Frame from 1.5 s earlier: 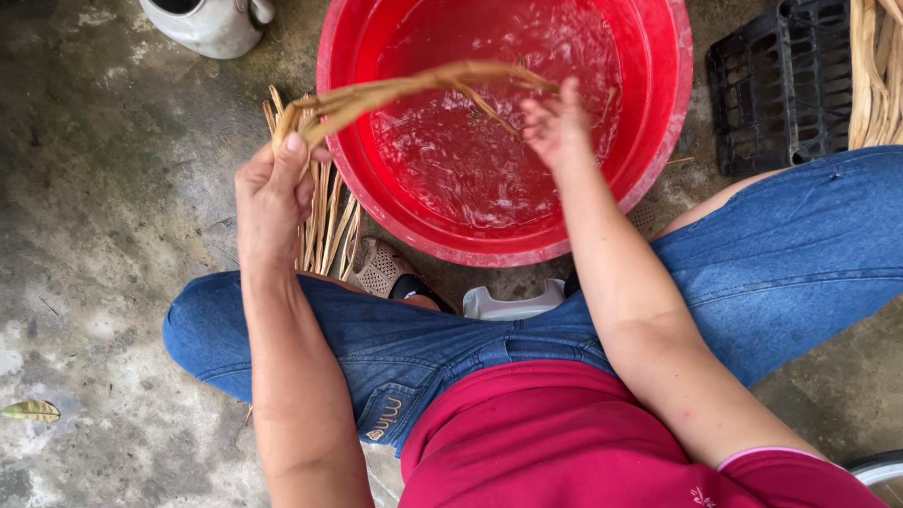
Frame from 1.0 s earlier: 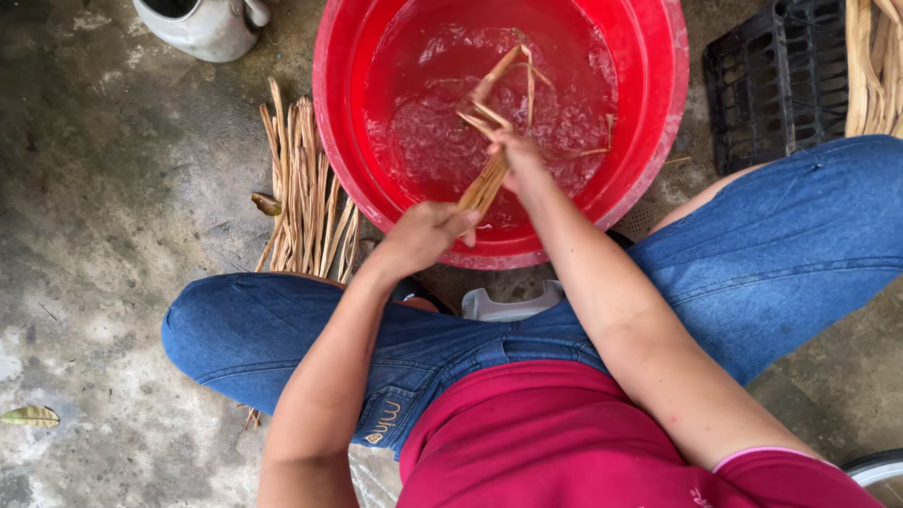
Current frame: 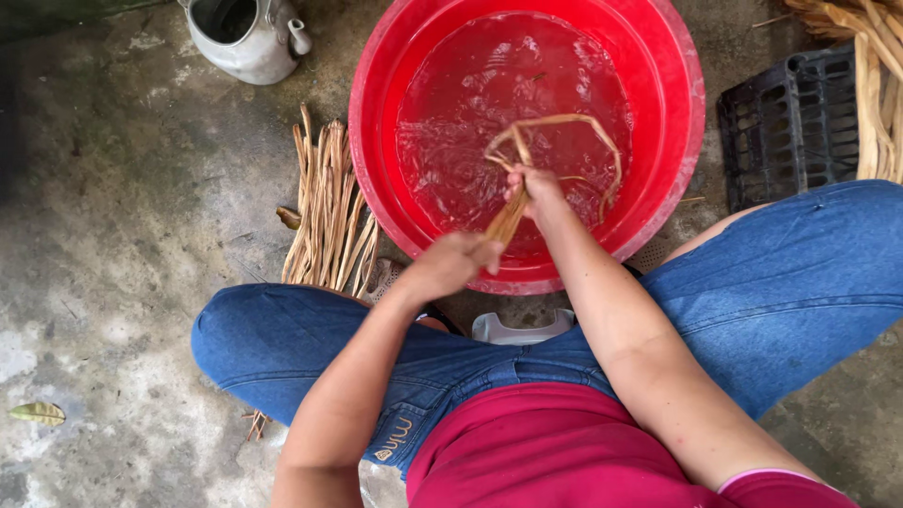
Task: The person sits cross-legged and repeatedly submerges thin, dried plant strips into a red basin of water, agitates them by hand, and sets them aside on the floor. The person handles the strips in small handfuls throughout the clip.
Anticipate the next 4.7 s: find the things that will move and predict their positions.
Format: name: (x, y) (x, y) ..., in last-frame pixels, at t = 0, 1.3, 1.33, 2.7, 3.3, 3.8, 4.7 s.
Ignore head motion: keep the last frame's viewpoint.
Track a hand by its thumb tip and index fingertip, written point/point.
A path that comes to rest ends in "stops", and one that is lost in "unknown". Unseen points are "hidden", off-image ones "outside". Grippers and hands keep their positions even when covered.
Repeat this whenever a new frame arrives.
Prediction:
handful of dried tan plant strips: (522, 162) (497, 190) (498, 187) (469, 116) (519, 173) (491, 150) (506, 168)
left hand: (496, 242)/(487, 270) (413, 228)/(418, 254) (405, 226)/(412, 251) (370, 187)/(386, 212) (419, 167)/(418, 162) (468, 161)/(468, 160) (487, 192)/(493, 188)
right hand: (516, 160)/(509, 161) (576, 133)/(568, 129) (583, 129)/(577, 127) (549, 127)/(584, 107) (510, 194)/(505, 195) (479, 151)/(469, 161) (544, 114)/(529, 127)

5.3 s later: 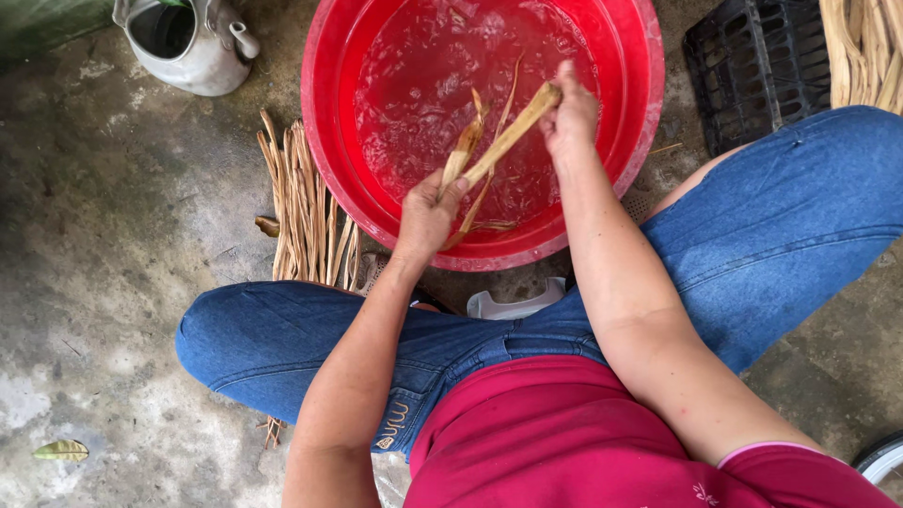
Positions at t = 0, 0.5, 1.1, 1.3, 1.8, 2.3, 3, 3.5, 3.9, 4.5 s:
handful of dried tan plant strips: (487, 152) (444, 123) (449, 144) (416, 141) (491, 163) (446, 138) (432, 140) (452, 142) (437, 135) (480, 16)
left hand: (461, 178)/(468, 175) (443, 159)/(439, 148) (428, 176)/(435, 167) (414, 149)/(426, 149) (473, 197)/(470, 203) (448, 161)/(454, 162) (430, 148)/(442, 152) (445, 159)/(457, 179) (431, 153)/(432, 170) (354, 84)/(313, 41)
right hand: (560, 59)/(542, 81) (435, 128)/(432, 139) (548, 83)/(535, 92) (462, 118)/(453, 148) (491, 101)/(488, 113) (445, 123)/(446, 107) (447, 114)/(446, 119) (440, 123)/(435, 118) (535, 58)/(532, 49) (551, 67)/(552, 47)

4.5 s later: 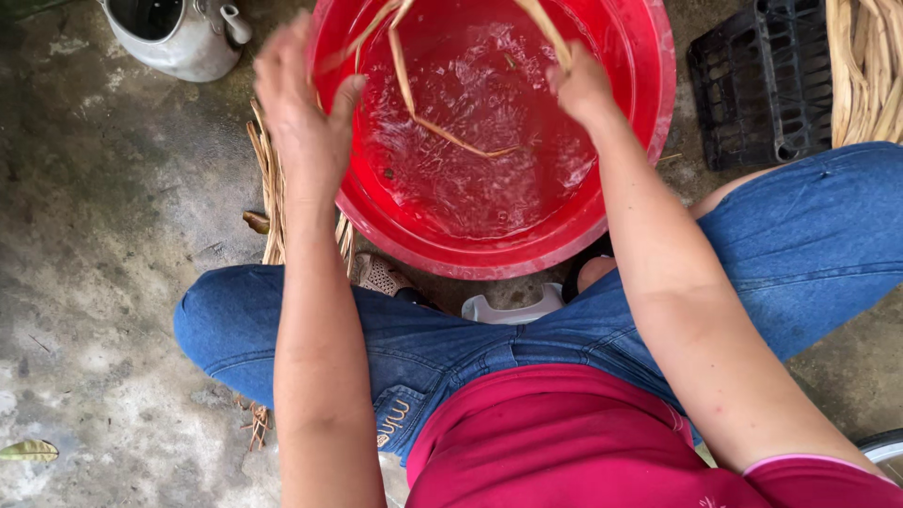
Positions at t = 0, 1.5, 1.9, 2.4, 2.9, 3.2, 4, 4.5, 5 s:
handful of dried tan plant strips: (487, 14) (467, 70) (449, 79) outside hidden hidden hidden hidden hidden
left hand: (361, 82)/(320, 35) (444, 129)/(428, 125) (455, 127)/(468, 128) (367, 78)/(380, 75) (371, 97)/(380, 88) (380, 114)/(386, 105) (202, 135)/(202, 123) (281, 223)/(273, 221) (302, 212)/(290, 221)
right hand: (555, 71)/(557, 51) (516, 185)/(518, 175) (469, 191)/(462, 190) (752, 31)/(745, 31) outside outside unknown

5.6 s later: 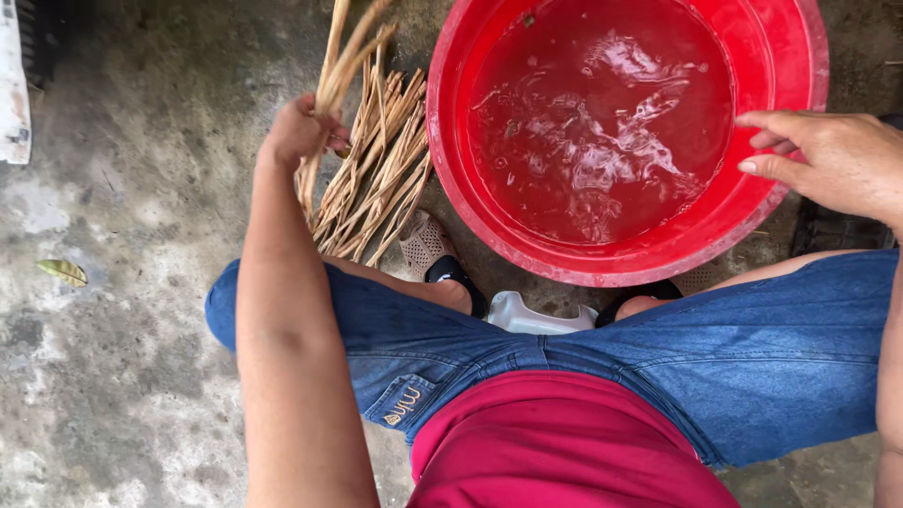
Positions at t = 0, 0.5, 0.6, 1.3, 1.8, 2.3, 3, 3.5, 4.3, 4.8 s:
handful of three long tan plant strips: (327, 102) (398, 111) (411, 99) (518, 97) (539, 96) (591, 99) (620, 164) (579, 99) (599, 118) (542, 71)
left hand: (335, 115)/(340, 109) (496, 131)/(493, 108) (530, 128)/(534, 103) (518, 188)/(514, 165) (524, 200)/(518, 177) (564, 141)/(564, 153) (477, 185)/(481, 191) (526, 167)/(521, 171) (541, 189)/(520, 215) (364, 110)/(378, 127)
right hand: (746, 167)/(742, 119) (583, 180)/(600, 75) (568, 163)/(580, 104) (565, 182)/(568, 180) (570, 193)/(575, 190) (562, 133)/(540, 132) (741, 114)/(715, 113) (540, 126)/(524, 150) (548, 132)/(543, 135) (722, 114)/(675, 126)

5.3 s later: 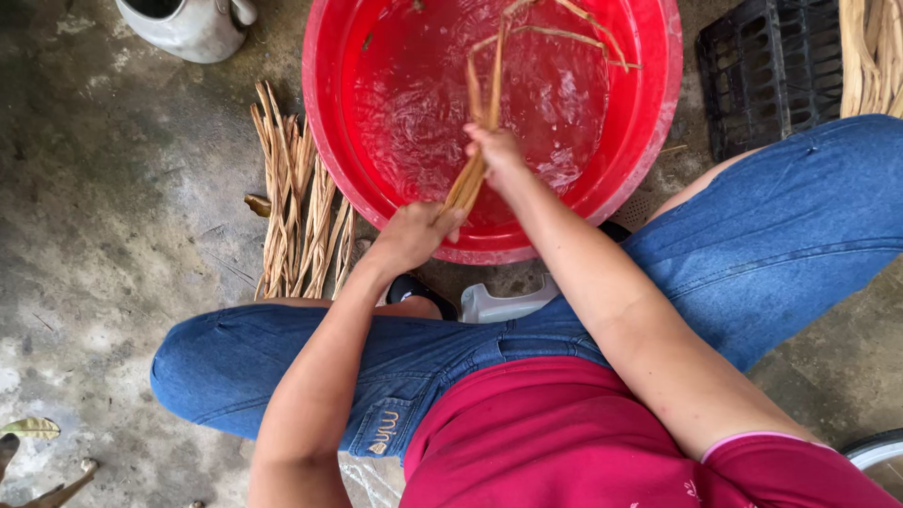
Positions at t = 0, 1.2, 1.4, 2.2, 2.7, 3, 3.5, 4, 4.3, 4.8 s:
handful of three long tan plant strips: (488, 113) (413, 135) (394, 67) (409, 53) (442, 46) (440, 58) (501, 107) (437, 74) (439, 116) (428, 115)
left hand: (453, 208)/(445, 235) (251, 199)/(269, 211) (331, 171)/(344, 175) (361, 160)/(369, 176) (419, 158)/(397, 161) (463, 159)/(460, 180) (464, 194)/(453, 222) (417, 159)/(416, 173) (442, 152)/(452, 164) (436, 148)/(445, 153)
right hand: (466, 123)/(466, 128) (589, 84)/(574, 87) (507, 83)/(490, 111) (498, 101)/(490, 110) (510, 129)/(557, 116) (452, 147)/(470, 156) (480, 110)/(473, 116) (448, 111)/(432, 130) (458, 111)/(452, 106) (440, 131)/(442, 135)

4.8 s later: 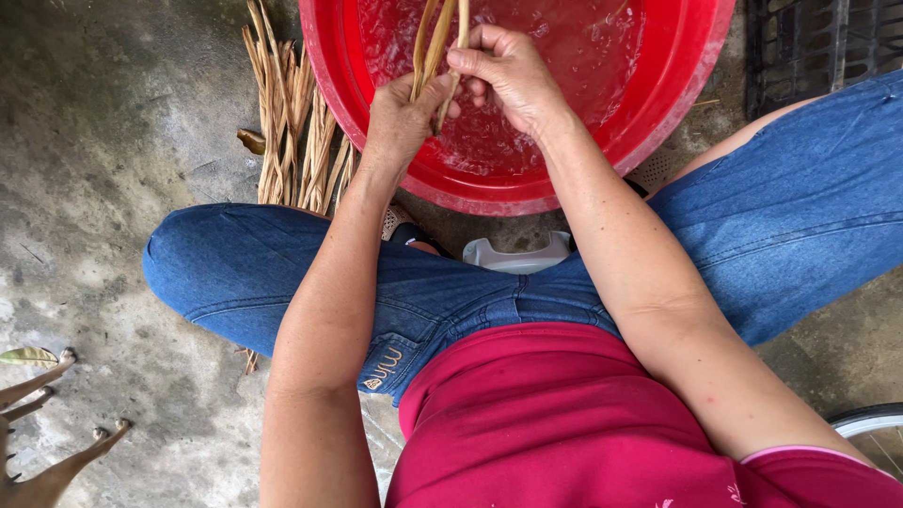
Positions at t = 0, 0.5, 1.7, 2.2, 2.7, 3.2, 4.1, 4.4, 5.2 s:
handful of three long tan plant strips: (440, 35) (469, 46) (465, 51) (450, 57) (488, 70) (473, 42) outside (464, 50) outside
left hand: (447, 77)/(457, 84) (449, 118)/(454, 130) (434, 103)/(438, 101) (405, 114)/(411, 115) (431, 135)/(419, 151) (434, 115)/(418, 134) (331, 90)/(351, 107) (439, 150)/(436, 167) (369, 100)/(385, 117)
right hand: (453, 56)/(455, 61) outside/(535, 8) (465, 50)/(462, 75) (517, 24)/(492, 50) (585, 12)/(568, 17) (433, 80)/(436, 90) (491, 36)/(474, 87) (426, 87)/(420, 106) (443, 67)/(413, 91)

